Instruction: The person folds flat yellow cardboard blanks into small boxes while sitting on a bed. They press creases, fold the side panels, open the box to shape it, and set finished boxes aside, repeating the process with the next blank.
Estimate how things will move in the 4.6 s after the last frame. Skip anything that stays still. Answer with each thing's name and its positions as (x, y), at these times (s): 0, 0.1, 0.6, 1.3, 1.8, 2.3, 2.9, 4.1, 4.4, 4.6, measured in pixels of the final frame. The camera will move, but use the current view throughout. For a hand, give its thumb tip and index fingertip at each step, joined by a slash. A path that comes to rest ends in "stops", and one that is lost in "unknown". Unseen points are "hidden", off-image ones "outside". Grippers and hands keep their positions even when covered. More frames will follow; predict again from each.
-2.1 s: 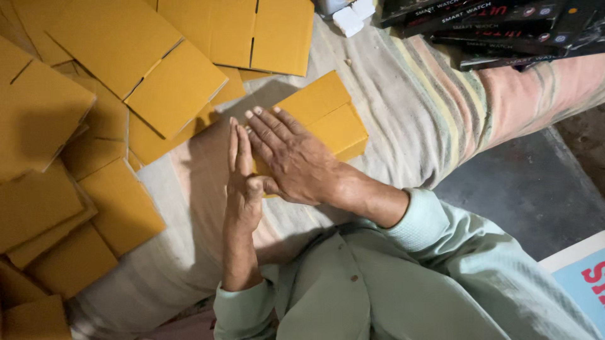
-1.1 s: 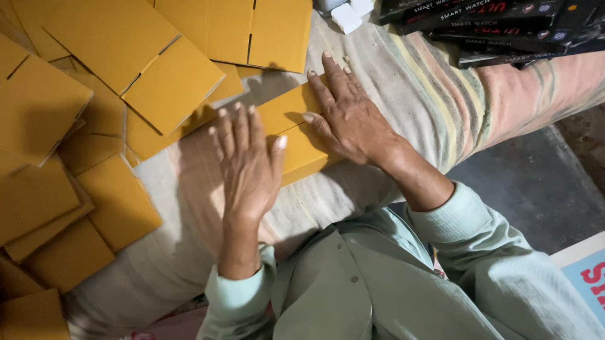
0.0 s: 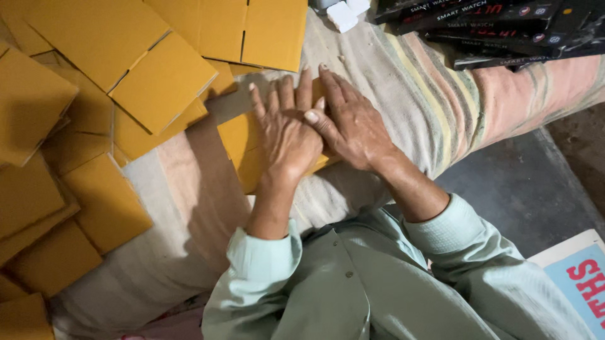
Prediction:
left hand: (322, 101)/(305, 69) (303, 113)/(288, 76) (292, 110)/(266, 81) (268, 129)/(248, 98) (267, 115)/(254, 113) (264, 114)/(254, 114) (248, 129)/(247, 108) (277, 110)/(261, 95) (246, 123)/(231, 106) (258, 117)/(239, 100)
right hand: (309, 112)/(329, 66) (307, 116)/(327, 65) (317, 112)/(325, 66) (272, 134)/(271, 96) (297, 101)/(302, 63) (302, 90)/(311, 67) (295, 96)/(304, 74) (281, 110)/(294, 82) (283, 110)/(292, 83) (279, 115)/(296, 84)

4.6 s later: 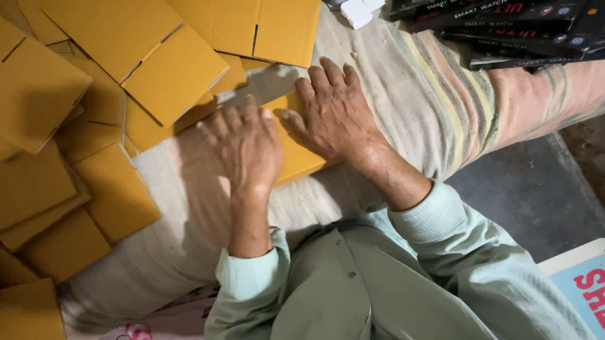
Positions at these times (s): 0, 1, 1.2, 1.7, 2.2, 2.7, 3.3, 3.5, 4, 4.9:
small yellow cardboard box: (294, 133) (300, 129) (302, 126) (299, 135) (290, 118) (294, 133) (293, 132) (300, 135) (299, 134) (296, 130)
left hand: (267, 113)/(249, 95) (256, 141)/(247, 123) (257, 140)/(243, 116) (258, 148)/(251, 128) (268, 162)/(230, 141) (280, 177)/(260, 143) (269, 141)/(225, 105) (272, 148)/(259, 130) (244, 162)/(226, 124) (274, 134)/(258, 111)
right hand: (289, 111)/(306, 80) (333, 97)/(351, 60) (347, 85)/(351, 61) (343, 104)/(345, 88) (351, 139)/(349, 75) (345, 140)/(332, 116) (329, 110)/(335, 66) (337, 109)/(328, 97) (253, 144)/(267, 100) (280, 122)/(291, 83)

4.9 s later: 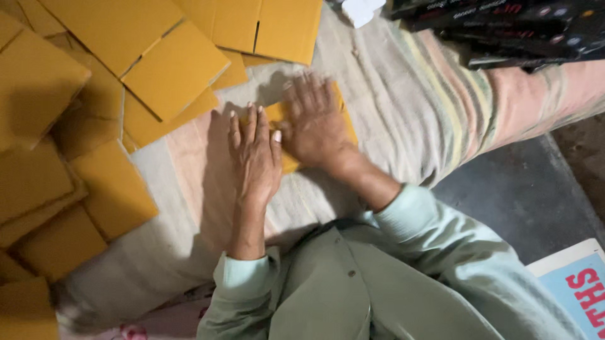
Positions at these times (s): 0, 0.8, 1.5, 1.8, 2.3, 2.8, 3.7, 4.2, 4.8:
left hand: (273, 132)/(257, 108) (278, 114)/(270, 121) (316, 98)/(307, 100) (280, 119)/(272, 119) (315, 100)/(304, 101) (270, 116)/(264, 121) (260, 115)/(257, 116) (265, 118)/(263, 118) (259, 118)/(257, 113)
right hand: (279, 120)/(291, 80) (282, 114)/(296, 103) (316, 95)/(324, 85) (318, 97)/(322, 90) (319, 95)/(322, 89) (322, 92)/(324, 88) (258, 123)/(269, 112) (296, 99)/(308, 94) (267, 122)/(277, 117)

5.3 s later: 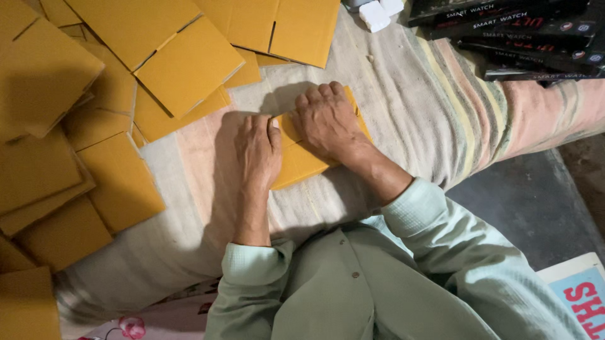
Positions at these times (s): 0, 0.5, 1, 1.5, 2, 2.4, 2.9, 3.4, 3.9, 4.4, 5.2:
left hand: (274, 122)/(271, 116) (272, 126)/(270, 117) (279, 124)/(272, 123) (308, 115)/(298, 113) (307, 116)/(295, 109) (306, 115)/(294, 108) (307, 122)/(295, 101) (304, 126)/(288, 100) (310, 134)/(290, 101) (311, 134)/(290, 102) (310, 135)/(286, 105)
right hand: (289, 116)/(302, 111) (286, 117)/(301, 109) (316, 103)/(327, 96) (315, 108)/(326, 99) (311, 104)/(315, 90) (305, 108)/(308, 95) (310, 111)/(314, 96) stops

